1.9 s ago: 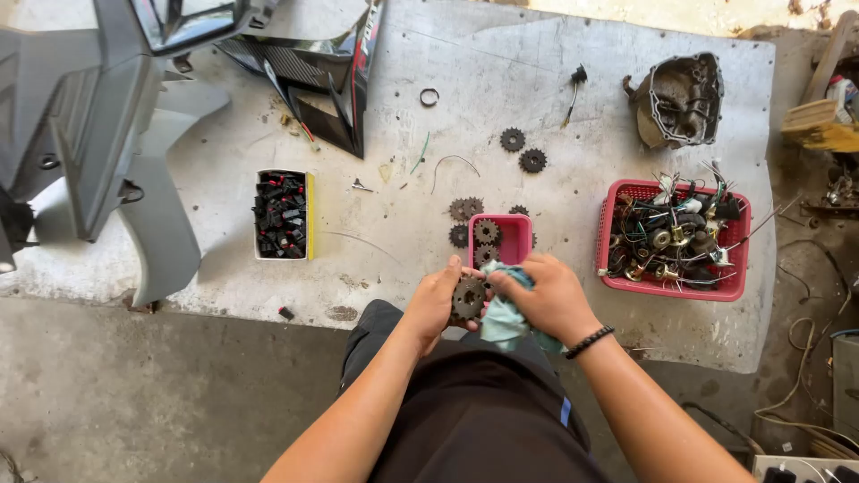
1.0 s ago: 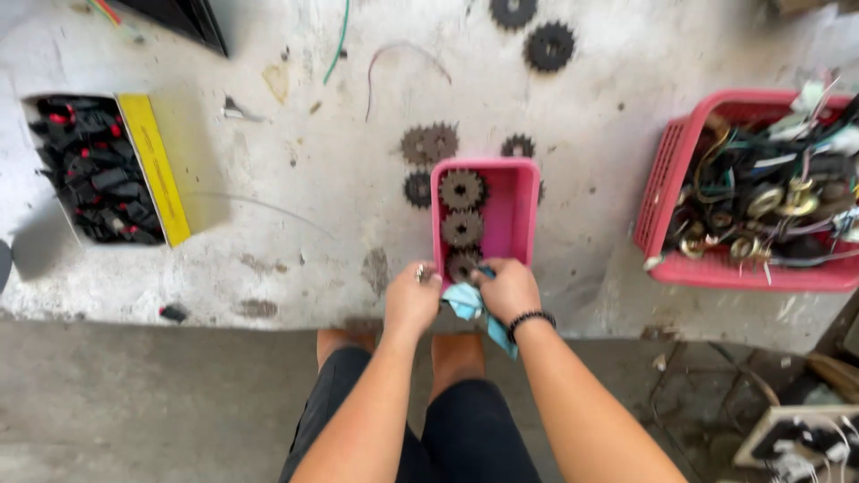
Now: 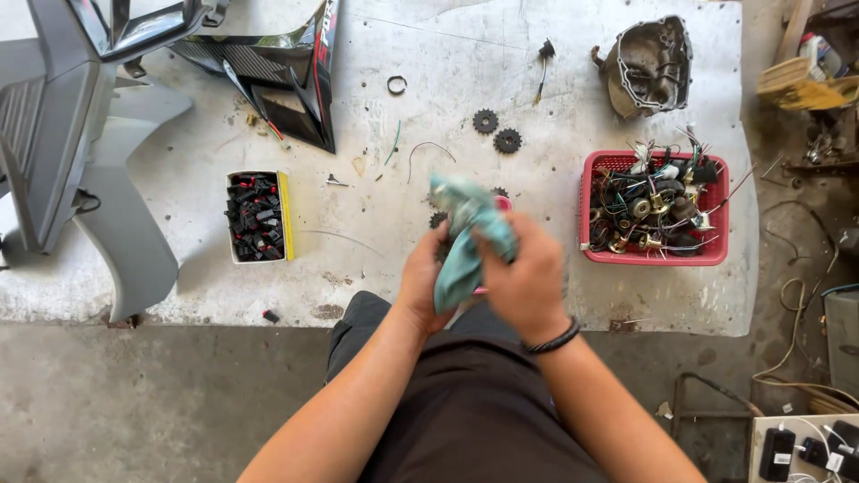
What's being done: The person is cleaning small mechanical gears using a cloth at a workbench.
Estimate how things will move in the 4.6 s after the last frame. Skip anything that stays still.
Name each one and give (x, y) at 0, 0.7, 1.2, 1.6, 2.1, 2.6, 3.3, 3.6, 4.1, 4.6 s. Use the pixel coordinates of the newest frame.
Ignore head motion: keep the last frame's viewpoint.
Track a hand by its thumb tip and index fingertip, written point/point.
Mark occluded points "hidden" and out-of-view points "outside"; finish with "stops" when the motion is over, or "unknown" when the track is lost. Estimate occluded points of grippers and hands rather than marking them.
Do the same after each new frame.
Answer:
teal cleaning cloth: (467, 239) (460, 251) (550, 203) (540, 201) (471, 253) (448, 263) (459, 212) (450, 228) (447, 246) (504, 244)
shiny steel gear: hidden hidden (446, 254) (433, 268) (442, 261) hidden hidden hidden hidden (431, 261)
left hand: (444, 225)/(472, 221) (425, 227)/(454, 232) (443, 222)/(467, 211) (429, 243)/(446, 234) (427, 229)/(459, 224) (424, 204)/(464, 206) (453, 217)/(475, 221) (437, 229)/(470, 228) (432, 204)/(474, 185) (384, 210)/(436, 218)
right hand: (473, 234)/(482, 226) (477, 260)/(478, 242) (565, 197)/(561, 192) (556, 191)/(553, 189) (474, 249)/(489, 234) (443, 291)/(441, 275) (457, 223)/(459, 201) (437, 252)/(441, 239) (435, 268)/(438, 249) (520, 251)/(521, 237)

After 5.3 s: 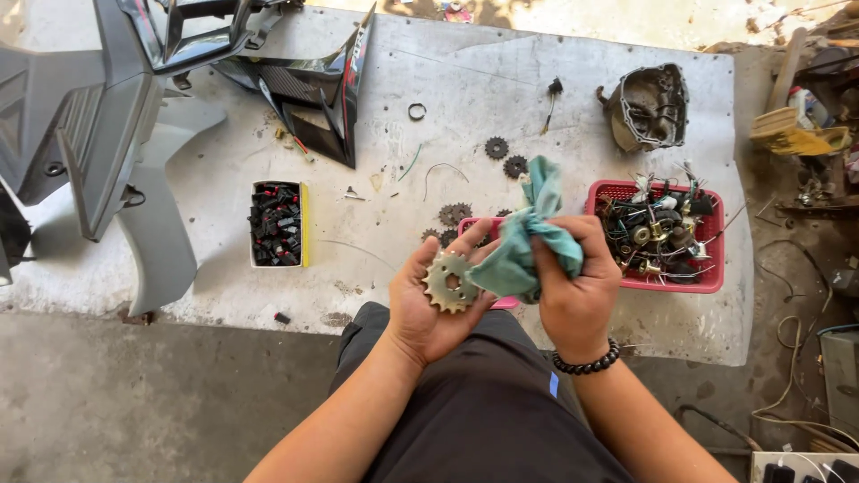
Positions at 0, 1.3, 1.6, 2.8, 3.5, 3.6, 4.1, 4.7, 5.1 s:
teal cleaning cloth: (528, 241) (427, 282) (450, 300) (504, 295) (483, 329) (479, 327) (452, 280) (436, 284) (447, 288)
small pink plastic bin: (487, 260) (487, 260) (487, 260) (487, 260) (487, 260) (487, 260) (466, 210) (450, 223) (456, 231)
shiny steel gear: (451, 282) hidden (445, 258) (482, 267) (471, 312) (467, 310) (487, 312) (511, 314) (511, 314)
left hand: (428, 236)/(485, 217) (465, 226)/(504, 201) (436, 229)/(484, 205) (472, 256)/(479, 252) (469, 321)/(463, 311) (468, 321)/(463, 312) (440, 283)/(439, 279) (425, 285)/(416, 276) (437, 289)/(447, 282)
right hand: (529, 236)/(540, 225) (430, 289)/(432, 271) (454, 305)/(452, 293) (493, 279)/(493, 270) (481, 320)/(484, 319) (479, 317)/(483, 321) (449, 281)/(451, 280) (435, 284)/(455, 283) (444, 284)/(452, 278)

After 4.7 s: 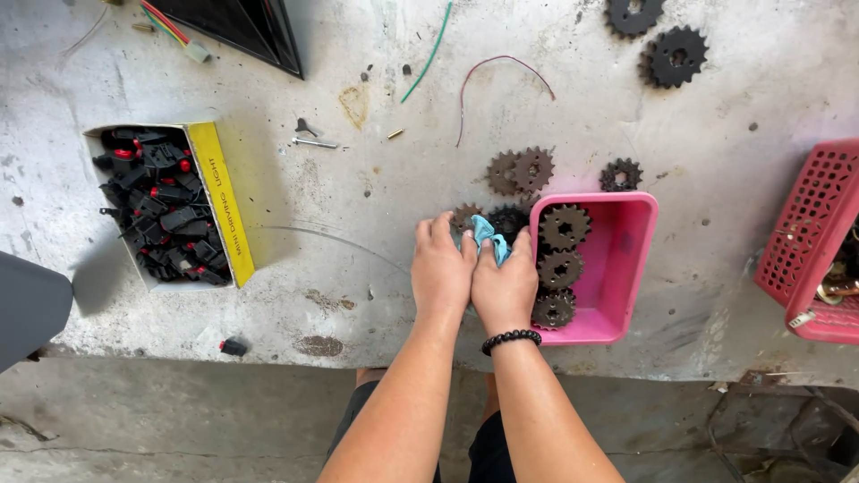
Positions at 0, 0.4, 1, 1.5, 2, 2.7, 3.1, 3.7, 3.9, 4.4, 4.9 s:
teal cleaning cloth: (489, 237) (509, 254) (635, 267) (690, 284) (538, 254) (511, 233) (480, 243) (518, 242) (534, 259) (561, 282) outside
small pink plastic bin: (588, 267) (593, 281) (642, 266) (707, 279) stops
small rusty gear: (466, 217) (466, 217) (466, 217) (466, 217) (466, 217) (465, 211) (465, 208) (488, 216) (498, 218) hidden hidden
black gear: (507, 221) (507, 221) (507, 221) (507, 221) (509, 221) (480, 208) (493, 205) hidden hidden hidden outside
rusty brown gear: hidden hidden hidden (563, 219) (563, 219) (526, 211) (488, 217) (532, 209) (545, 221) (563, 226) (582, 463)
left hand: (468, 241)/(450, 219) (490, 258)/(509, 240) (566, 274)/(548, 247) (626, 291)/(609, 260) (500, 253)/(491, 213) (469, 234)/(446, 194) (453, 237)/(450, 198) (474, 238)/(463, 203) (477, 238)/(472, 206) (520, 261)/(544, 216) outside/(680, 462)
right hand: (486, 246)/(522, 232) (505, 251)/(519, 229) (645, 250)/(667, 235) (707, 270)/(744, 255) (543, 256)/(576, 218) (515, 224)/(543, 204) (485, 232)/(529, 195) (529, 223)/(557, 218) (546, 235)/(567, 231) (582, 254)/(595, 236) outside

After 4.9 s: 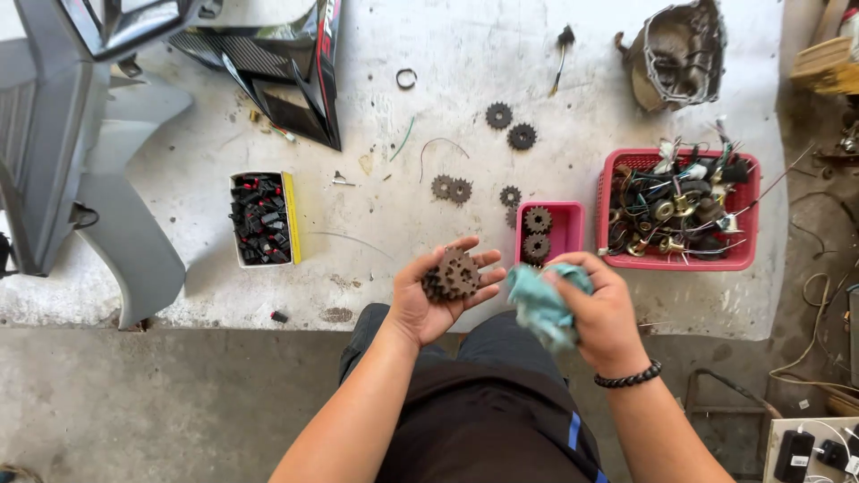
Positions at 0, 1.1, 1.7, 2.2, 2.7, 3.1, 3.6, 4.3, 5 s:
teal cleaning cloth: (545, 302) (494, 286) (515, 302) (529, 287) (518, 281) (557, 250) (565, 227) (491, 255) (516, 256)
black gear: (440, 283) (460, 322) hidden hidden hidden hidden hidden hidden hidden
rusty brown gear: (458, 272) hidden hidden hidden (472, 286) (480, 259) (466, 248) (474, 258) (481, 268)
left hand: (440, 244)/(473, 235) (459, 298)/(478, 294) (475, 315)/(487, 290) (485, 293)/(485, 302) (502, 302)/(481, 303) (474, 282)/(468, 288) (451, 266)/(455, 271) (477, 277)/(479, 297) (466, 268)/(469, 288)
right hand: (544, 278)/(546, 261) (498, 285)/(499, 275) (514, 310)/(527, 278) (526, 281)/(535, 266) (519, 279)/(531, 267) (577, 239)/(579, 230) (568, 217)/(591, 188) (505, 249)/(508, 267) (495, 267)/(500, 240)

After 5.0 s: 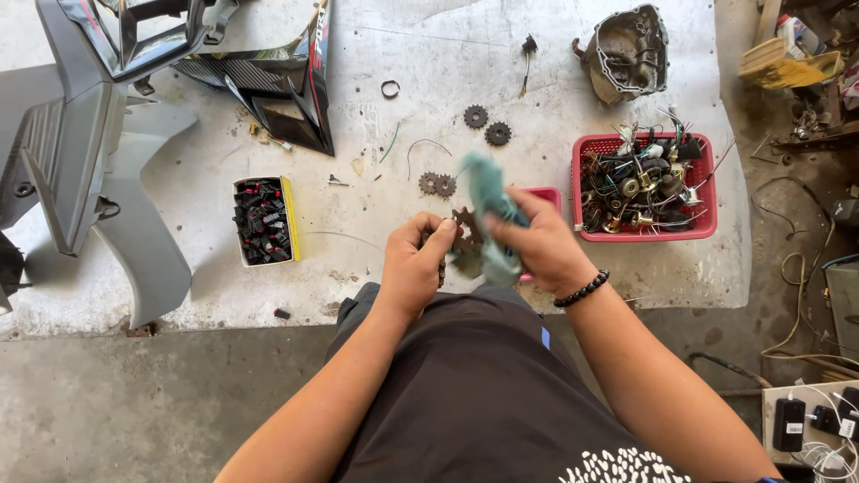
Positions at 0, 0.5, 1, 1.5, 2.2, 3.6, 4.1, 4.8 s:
teal cleaning cloth: (491, 215) (490, 277) (499, 276) (500, 283) (501, 247) (453, 242) (446, 233) (457, 206)
rusty brown gear: (464, 231) (457, 234) (491, 255) (506, 265) hidden hidden hidden hidden
rusty brown gear: hidden hidden hidden hidden (464, 244) hidden hidden (442, 242)
left hand: (450, 223)/(454, 241) (446, 230)/(447, 244) (504, 236)/(492, 243) (502, 246)/(493, 249) (473, 238)/(468, 228) (422, 214)/(442, 211) (429, 219)/(450, 217) (431, 209)/(452, 224)
right hand: (475, 224)/(478, 204) (476, 275)/(485, 202) (510, 237)/(505, 238) (509, 261)/(514, 271) (507, 215)/(500, 216) (442, 249)/(453, 241) (441, 243)/(454, 244) (451, 226)/(461, 223)

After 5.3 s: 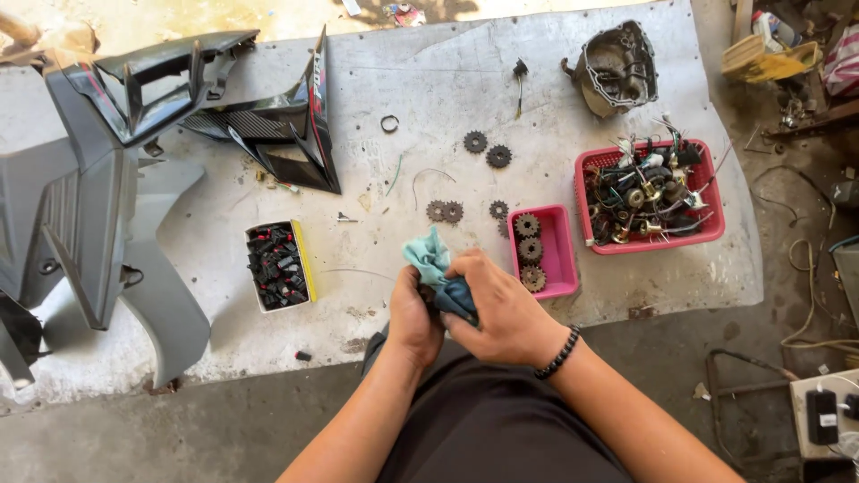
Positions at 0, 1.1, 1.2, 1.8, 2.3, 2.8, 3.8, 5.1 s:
teal cleaning cloth: (438, 270) (648, 235) (641, 249) (628, 272) (638, 254) (590, 293) (540, 319) (608, 274)
black gear: hidden hidden hidden hidden (587, 289) (536, 267) (516, 292) hidden
rusty brown gear: hidden (627, 280) (624, 279) (609, 275) (596, 271) (565, 265) (525, 278) hidden
left hand: (429, 252)/(429, 275) (615, 243)/(638, 251) (593, 243)/(617, 245) (581, 253)/(603, 265) (579, 247)/(589, 251) (557, 263)/(547, 255) (532, 292)/(524, 287) (549, 249)/(587, 251)
right hand: (449, 315)/(449, 269) (654, 264)/(661, 252) (653, 290)/(670, 282) (642, 308)/(655, 298) (641, 263)/(645, 255) (574, 266)/(572, 262) (529, 296)/(531, 294) (608, 279)/(604, 267)

